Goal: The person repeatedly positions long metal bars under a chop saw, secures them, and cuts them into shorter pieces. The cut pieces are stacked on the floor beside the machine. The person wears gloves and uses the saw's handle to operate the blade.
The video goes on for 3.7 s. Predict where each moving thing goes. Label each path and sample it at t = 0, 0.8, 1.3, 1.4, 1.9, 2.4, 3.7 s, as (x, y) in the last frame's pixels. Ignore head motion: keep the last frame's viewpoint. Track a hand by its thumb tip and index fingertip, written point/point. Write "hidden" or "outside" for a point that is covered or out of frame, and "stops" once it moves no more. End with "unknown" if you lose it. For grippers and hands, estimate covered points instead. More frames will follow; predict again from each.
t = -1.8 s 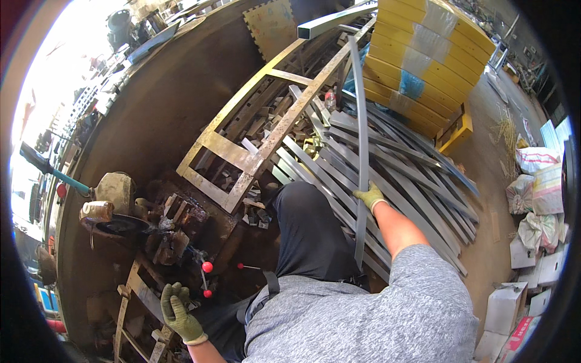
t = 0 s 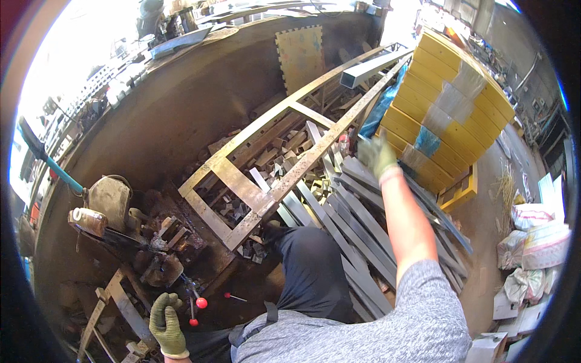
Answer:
long square metal tube: (374, 65) (333, 126) (324, 131) (323, 137) (323, 131) (313, 125) (240, 164)
left hand: (169, 308)/(165, 295) (257, 225)/(251, 185) (269, 204)/(271, 205) (262, 198)/(276, 210) (259, 219)/(256, 202) (253, 213)/(239, 183) (198, 213)/(191, 197)
right hand: (373, 145)/(367, 141) (290, 160)/(289, 164) (299, 160)/(289, 162) (301, 155)/(294, 159) (289, 162)/(288, 166) (276, 157)/(274, 163) (239, 180)/(229, 164)

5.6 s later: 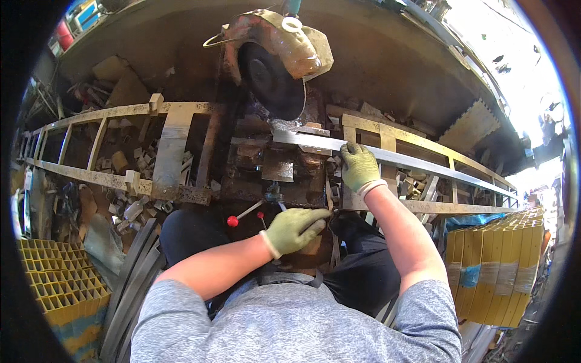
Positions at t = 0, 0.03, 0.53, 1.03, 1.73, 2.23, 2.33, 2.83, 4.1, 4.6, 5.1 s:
vise handle with red knobs: (268, 205) (267, 206) (273, 207) (268, 209) (262, 204) (261, 205) (266, 207) (267, 189) stops
left hand: (322, 230)/(325, 217) (327, 232)/(328, 221) (274, 239)/(281, 234) (258, 203)/(258, 215) (249, 207)/(254, 214) (261, 207)/(257, 202) (263, 215)/(262, 197) (274, 197)/(278, 189) (274, 195)/(281, 191) (287, 223)/(295, 216) (288, 223)/(295, 216)
right hand: (347, 164)/(343, 147) (348, 164)/(344, 147) (349, 167)/(344, 147) (333, 182)/(336, 159) (255, 243)/(273, 215) (247, 238)/(255, 216) (251, 238)/(256, 221) (316, 205)/(313, 198) unknown

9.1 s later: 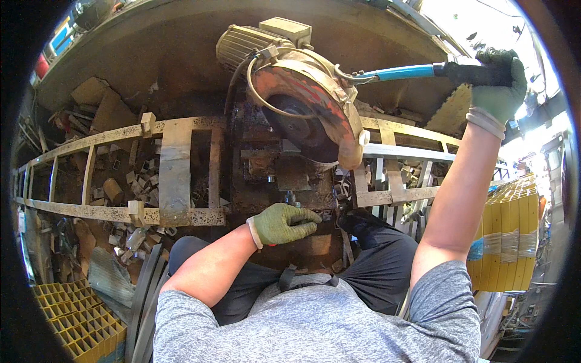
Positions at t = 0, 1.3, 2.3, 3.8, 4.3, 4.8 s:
chop saw head with blue handle: (300, 93) (307, 97) (306, 95) (282, 64) (288, 62) (288, 62)
small metal tube offcut: hidden hidden hidden (292, 149) (306, 177) (367, 189)
left hand: (312, 230)/(316, 222) (311, 229)/(316, 220) (310, 229)/(314, 222) (290, 173)/(299, 159) (298, 183)/(304, 171) (361, 211)/(367, 186)
right hand: (514, 64)/(507, 54) (520, 94)/(512, 79) (520, 99)/(511, 85) outside (360, 124)/(363, 106) (367, 191)/(355, 183)

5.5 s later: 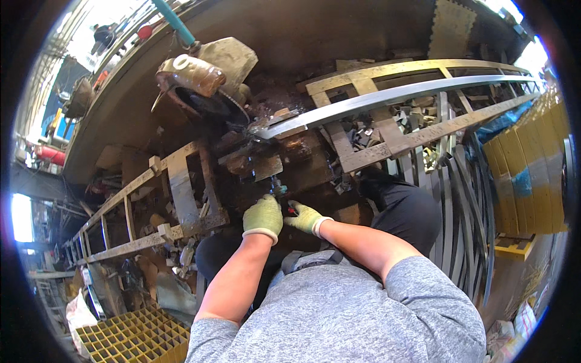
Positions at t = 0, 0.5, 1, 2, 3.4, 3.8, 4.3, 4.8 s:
long square metal tube: (386, 96) (386, 96) (386, 96) (380, 94) (277, 129) (267, 140) (241, 148) (220, 158)
left hand: (278, 204)/(269, 204) (276, 206)/(271, 211) (304, 187)/(307, 198) (321, 123)/(311, 112) (154, 196)/(157, 179) (211, 174)/(208, 154) (154, 200)/(152, 184) (183, 183)/(187, 166)
right hand: (283, 220)/(288, 205) (302, 210)/(307, 207) (251, 228)/(256, 223) (374, 103)/(363, 102) (358, 111)/(360, 91) (362, 110)/(356, 92) (366, 113)/(363, 90) (339, 118)/(332, 99)

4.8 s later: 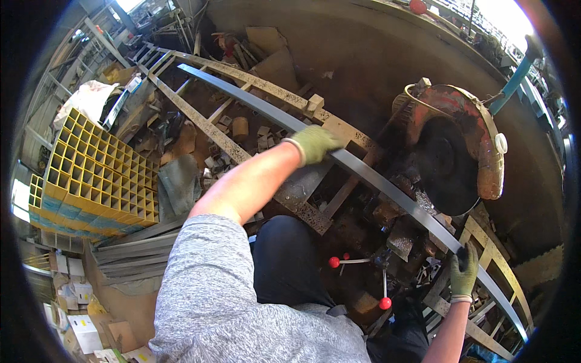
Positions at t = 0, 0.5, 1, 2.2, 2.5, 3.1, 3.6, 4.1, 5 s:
long square metal tube: (363, 171) (360, 168) (356, 164) (410, 208) (407, 204) (407, 204) (407, 204) (384, 186) (390, 193)
vise handle with red knobs: (369, 270) (369, 270) (369, 270) (359, 263) (363, 263) (359, 253) (359, 264) stops
left hand: (321, 152)/(340, 146) (331, 160)/(346, 150) (297, 138)/(318, 129) (360, 180)/(375, 166) (367, 223)/(371, 205) (350, 256)/(341, 260) (379, 213)/(379, 196) (377, 169)/(377, 160) (376, 169)/(376, 159)
right hand: (456, 261)/(468, 245) (446, 256)/(457, 241) (446, 258)/(457, 242) (346, 269)/(349, 266) (366, 287)/(372, 279) (338, 273)/(361, 261) (390, 287)/(391, 276) unknown

